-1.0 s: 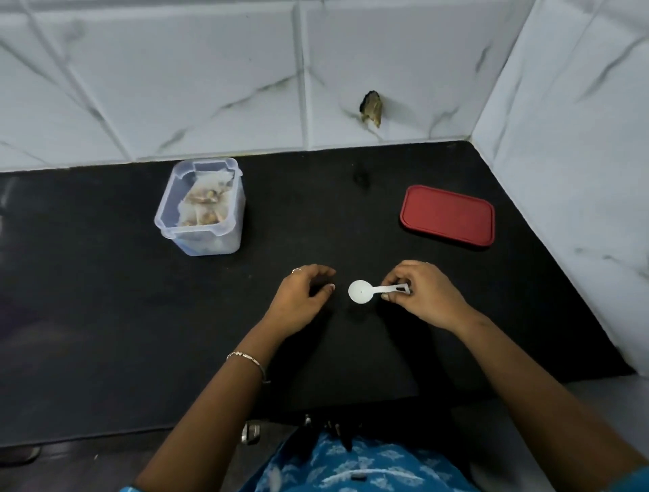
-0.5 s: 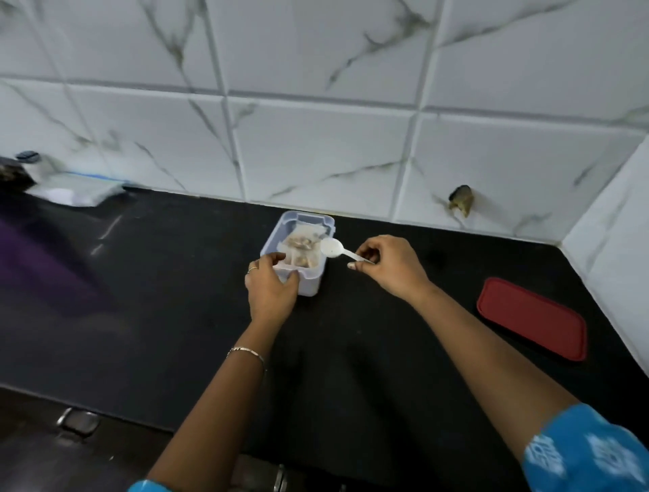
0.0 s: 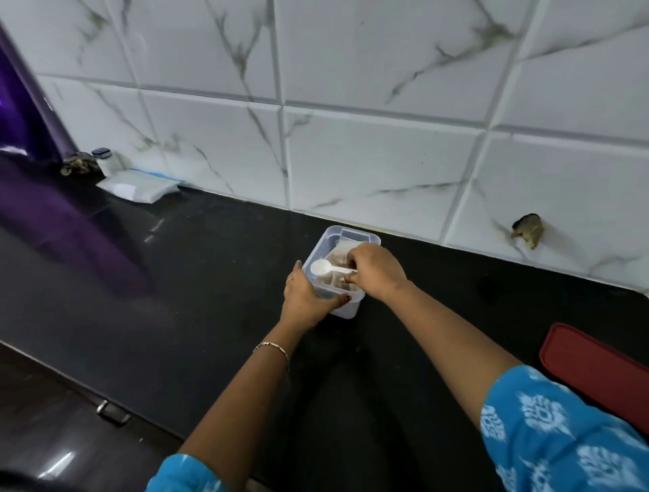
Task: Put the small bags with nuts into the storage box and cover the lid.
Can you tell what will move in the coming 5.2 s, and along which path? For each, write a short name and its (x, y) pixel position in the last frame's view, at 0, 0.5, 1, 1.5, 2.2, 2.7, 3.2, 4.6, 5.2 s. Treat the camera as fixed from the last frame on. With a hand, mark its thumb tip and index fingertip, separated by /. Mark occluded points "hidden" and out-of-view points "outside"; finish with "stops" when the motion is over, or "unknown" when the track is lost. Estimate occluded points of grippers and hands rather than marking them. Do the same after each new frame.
red rectangular plastic lid: (604, 377) (604, 377) (604, 377) (607, 373) (602, 334) (462, 255) (349, 249) (434, 292) (451, 307)
clear plastic storage box: (340, 272) (346, 270) (348, 272) (348, 272) (348, 272) (348, 272) (348, 272) (429, 333) (451, 353)
left hand: (351, 296)/(298, 260) (358, 288)/(307, 247) (472, 308)/(465, 279) (540, 386)/(532, 352) (552, 367)/(532, 336) (423, 264)/(417, 258) (318, 244)/(314, 241) (405, 295)/(397, 281) (420, 311)/(410, 295)
right hand: (346, 274)/(351, 270) (357, 267)/(354, 257) (510, 334)/(527, 312) (592, 405)/(630, 366) (631, 358)/(630, 359) (481, 257)/(474, 252) (368, 250)/(372, 240) (462, 289)/(477, 271) (486, 306)/(492, 283)

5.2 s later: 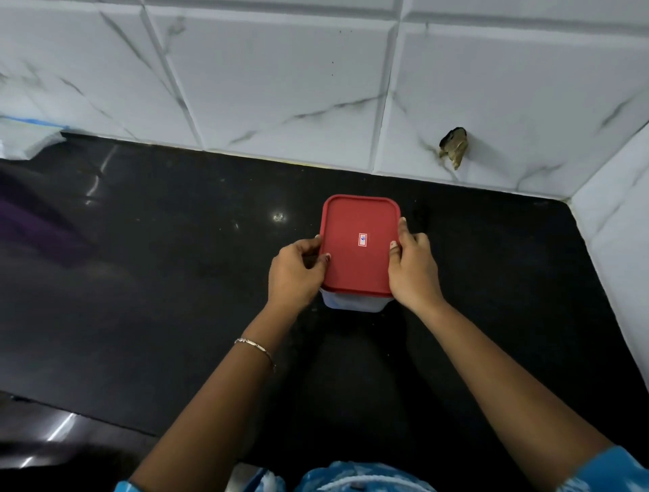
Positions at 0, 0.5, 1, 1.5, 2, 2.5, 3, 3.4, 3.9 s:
red rectangular plastic lid: (361, 244) (362, 243) (362, 243) (359, 249) (360, 251) (360, 253) (361, 247) (362, 245) (382, 239)
clear plastic storage box: (358, 292) (360, 294) (359, 295) (355, 303) (356, 306) (356, 308) (357, 296) (357, 296) (376, 287)
left hand: (326, 254)/(318, 236) (322, 241)/(319, 248) (329, 234)/(317, 227) (350, 187)/(345, 204) (351, 191)/(347, 210) (356, 188)/(347, 207) (334, 208)/(318, 210) (332, 221)/(319, 204) (349, 213)/(341, 196)
right hand: (394, 239)/(403, 213) (396, 241)/(404, 216) (394, 238)/(401, 225) (377, 178)/(379, 200) (373, 184)/(374, 204) (373, 184)/(377, 205) (382, 219)/(400, 200) (376, 233)/(406, 207) (409, 226)/(426, 207)

